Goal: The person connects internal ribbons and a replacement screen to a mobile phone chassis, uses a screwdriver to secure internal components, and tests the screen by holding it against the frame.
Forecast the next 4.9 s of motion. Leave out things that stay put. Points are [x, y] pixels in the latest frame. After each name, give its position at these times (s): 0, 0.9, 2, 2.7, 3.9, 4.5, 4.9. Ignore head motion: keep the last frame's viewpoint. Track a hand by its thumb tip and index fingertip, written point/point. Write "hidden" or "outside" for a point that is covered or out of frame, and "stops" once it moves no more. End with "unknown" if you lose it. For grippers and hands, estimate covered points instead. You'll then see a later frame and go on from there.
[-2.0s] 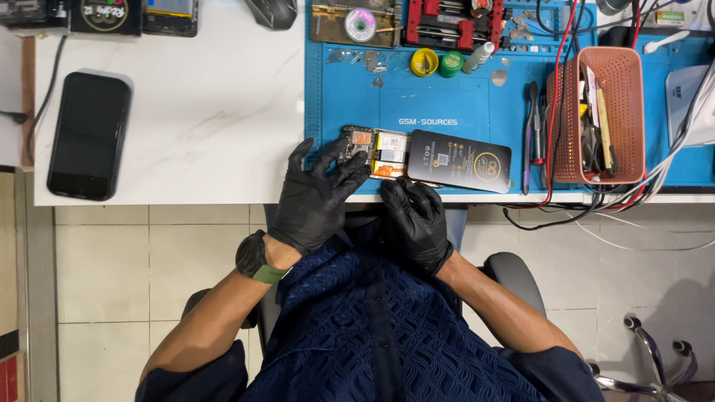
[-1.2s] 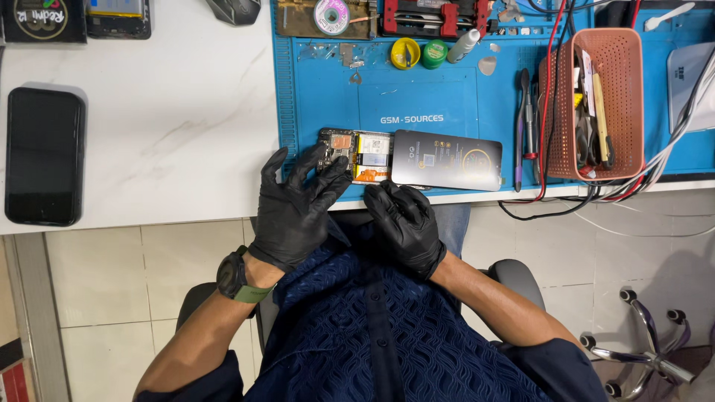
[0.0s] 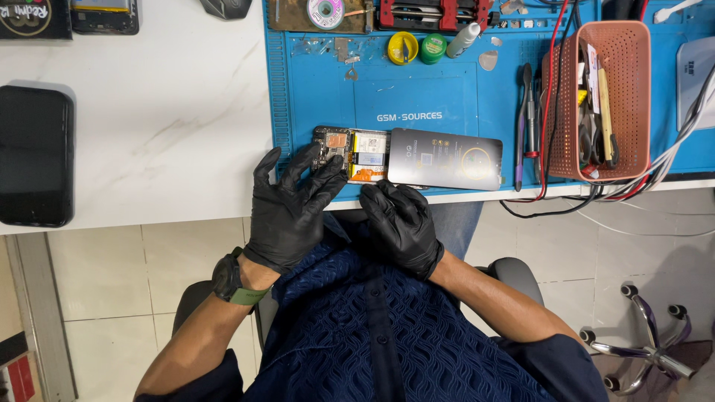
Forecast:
opened phone chassis with battery: [377, 157] [377, 152] [387, 147] [389, 160] [390, 168] [384, 169] [381, 180]
left hand: [331, 186]/[344, 153] [318, 170]/[346, 148] [342, 184]/[345, 146] [349, 153]/[362, 105] [328, 163]/[361, 123] [325, 169]/[359, 126] [330, 166]/[361, 132]
right hand: [365, 221]/[358, 199] [369, 234]/[364, 214] [368, 225]/[368, 203] [370, 232]/[369, 209] [368, 234]/[364, 205] [367, 233]/[365, 208] [364, 259]/[353, 243]

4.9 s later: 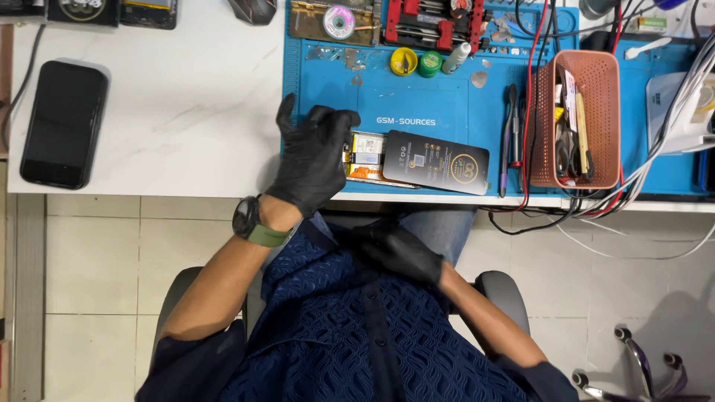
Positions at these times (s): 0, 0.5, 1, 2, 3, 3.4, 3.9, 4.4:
opened phone chassis with battery: [373, 157] [369, 183] [369, 183] [373, 146] [422, 158] [423, 158] [368, 156] [364, 179]
replacement screen with printed black film: [436, 163] [426, 165] [367, 127] [196, 121] [195, 111] [195, 106] [190, 111] [190, 111]
left hand: [330, 155]/[360, 124] [370, 207]/[360, 172] [354, 145]/[335, 120] [184, 83]/[157, 56] [291, 129]/[281, 102] [238, 151]/[200, 118] [374, 183]/[334, 133] [359, 171]/[326, 139]
right hand: [354, 249]/[345, 235] [427, 199]/[432, 129] [360, 176]/[387, 85] [392, 153]/[390, 130] [403, 145]/[375, 143] [410, 161]/[380, 156] [389, 175]/[396, 160] [383, 194]/[392, 180]

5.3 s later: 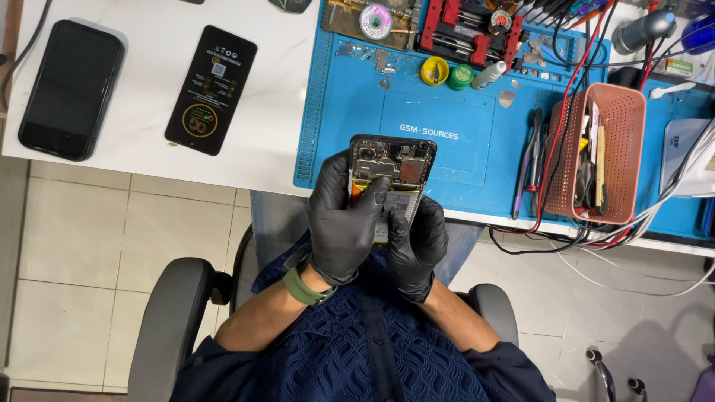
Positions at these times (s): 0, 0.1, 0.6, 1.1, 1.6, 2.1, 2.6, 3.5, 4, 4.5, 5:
opened phone chassis with battery: [387, 186] [393, 185] [400, 194] [403, 202] [400, 215] [371, 217] [364, 239] [380, 264] [458, 242] [444, 184] [376, 187]
left hand: [392, 177]/[367, 148] [394, 179]/[373, 148] [397, 202]/[380, 168] [398, 214]/[385, 179] [397, 225]/[391, 198] [372, 198]/[357, 174] [373, 227]/[348, 210] [392, 244]/[380, 214] [456, 223]/[468, 194] [453, 161]/[473, 130] [357, 167]/[391, 137]
right hand: [393, 206]/[412, 194] [394, 207]/[417, 194] [390, 212]/[434, 171] [390, 212]/[411, 187] [390, 223]/[406, 196] [383, 221]/[389, 191] [379, 294]/[379, 281] [411, 356]/[403, 326] [488, 261]/[489, 246] [481, 227]/[478, 233] [488, 225]/[494, 223]

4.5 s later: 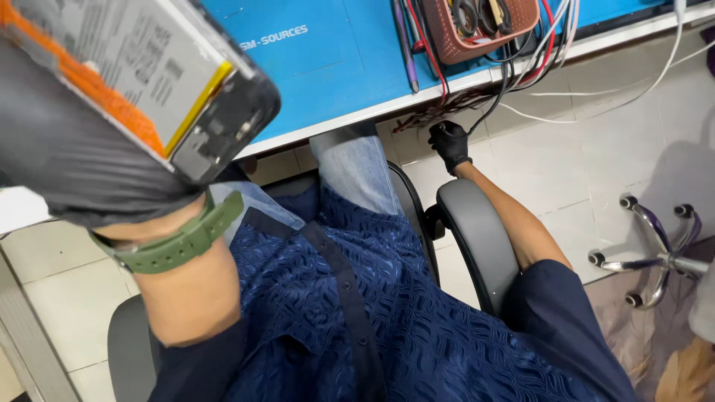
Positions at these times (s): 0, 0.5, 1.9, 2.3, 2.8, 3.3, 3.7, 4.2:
opened phone chassis with battery: [106, 56] [151, 121] [198, 172] [194, 169] [160, 161] [139, 173] [127, 185] [147, 206]
black charging cable: [483, 117] [486, 117] [395, 230] outside [252, 316] [398, 271] [444, 288] [451, 270]
left hand: [51, 5]/outside [78, 104]/[126, 48] [151, 162]/[163, 99] [111, 167]/[123, 103] [80, 177]/[103, 116] [109, 176]/[110, 117] [99, 195]/[88, 127] [181, 210]/[84, 120]
right hand: [434, 125]/[433, 133] [440, 121]/[445, 115] [403, 224]/[402, 200] [271, 234]/[250, 213] [272, 205]/[267, 190] [278, 225]/[274, 197] [285, 232]/[281, 210] [256, 240]/[229, 204]

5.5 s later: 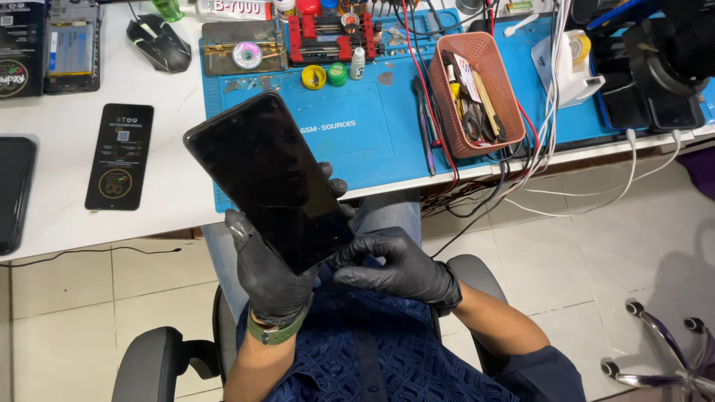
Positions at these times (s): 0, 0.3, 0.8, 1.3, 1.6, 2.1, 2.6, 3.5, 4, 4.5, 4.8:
opened phone chassis with battery: [270, 181] [280, 184] [294, 185] [303, 183] [306, 182] [324, 185] [329, 190] [293, 187] [304, 168] [270, 171] [253, 159]
black charging cable: [458, 237] [453, 236] [456, 234] [455, 237] [454, 236] [455, 234] [458, 233] [448, 238] [452, 218] [388, 204] [388, 204]
left hand: [315, 233]/[275, 217] [322, 213]/[274, 194] [317, 219]/[274, 206] [325, 232]/[295, 207] [323, 230]/[294, 208] [326, 230]/[301, 214] [321, 229]/[298, 216] [300, 220]/[276, 210] [304, 196]/[286, 162] [263, 191]/[258, 176] [224, 196]/[226, 165]
right hand: [332, 275]/[336, 268] [332, 274]/[337, 273] [333, 271]/[333, 267] [335, 273]/[334, 268] [335, 270]/[333, 267] [344, 253]/[353, 238] [342, 250]/[352, 238] [328, 278]/[326, 266] [351, 196]/[347, 178] [380, 158]/[379, 128] [428, 137]/[422, 122]

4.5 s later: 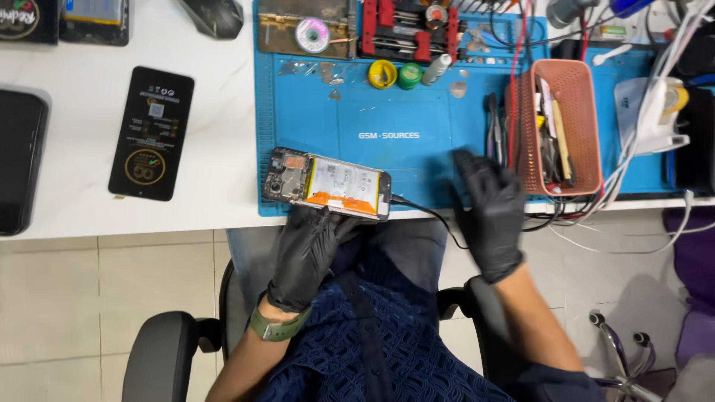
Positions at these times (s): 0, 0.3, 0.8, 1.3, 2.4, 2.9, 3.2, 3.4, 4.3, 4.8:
opened phone chassis with battery: [327, 184] [319, 176] [313, 171] [314, 171] [317, 170] [317, 168] [317, 171] [314, 171] [318, 164] [321, 164]
small screwdriver with red cap: [502, 134] [502, 136] [494, 149] [402, 189] [398, 188] [389, 189] [381, 190] [373, 188] [384, 174] [405, 145]
left hand: [319, 208]/[314, 188] [285, 217]/[287, 178] [337, 242]/[331, 202] [364, 248]/[364, 217] [377, 255]/[372, 222] [377, 257]/[375, 218] [376, 256]/[375, 221] [377, 250]/[372, 216] [350, 192]/[346, 168] [357, 155]/[350, 163]
right hand: [446, 187]/[455, 158] [503, 175]/[501, 157] [485, 172]/[483, 159] [409, 180]/[402, 164] [388, 188]/[388, 167] [380, 176]/[377, 171] [363, 183]/[345, 154] [369, 185]/[360, 167] [375, 171]/[382, 162] [410, 148]/[411, 148]

